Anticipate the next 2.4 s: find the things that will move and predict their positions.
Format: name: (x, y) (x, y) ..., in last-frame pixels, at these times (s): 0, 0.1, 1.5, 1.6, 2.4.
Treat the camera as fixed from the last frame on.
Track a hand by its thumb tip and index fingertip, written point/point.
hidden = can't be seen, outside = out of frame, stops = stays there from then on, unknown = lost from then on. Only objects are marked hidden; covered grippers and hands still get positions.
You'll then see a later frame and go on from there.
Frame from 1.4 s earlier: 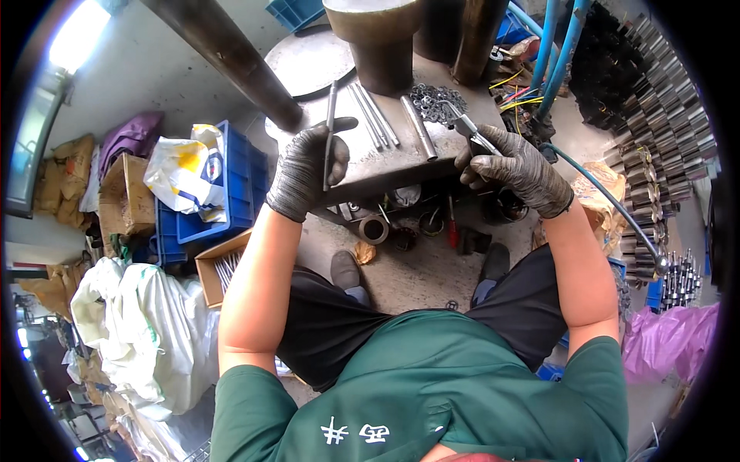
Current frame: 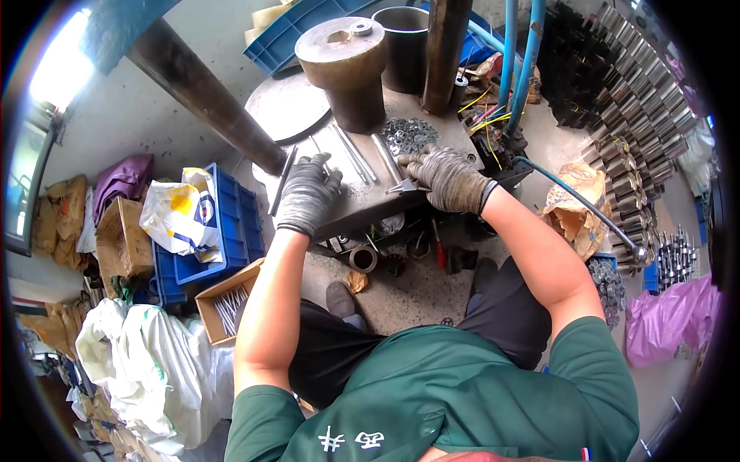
steel rod: (325, 165) (323, 166) (407, 175) (409, 175) (346, 160)
metal pliers: (414, 186) (414, 186) (445, 185) (445, 185) (411, 188)
left hand: (334, 176)/(326, 160) (334, 176)/(322, 155) (415, 198)/(410, 195) (415, 199)/(410, 195) (366, 180)/(363, 182)
right hand: (419, 188)/(413, 171) (423, 189)/(415, 171) (423, 194)/(422, 185) (423, 192)/(422, 184) (437, 195)/(411, 169)

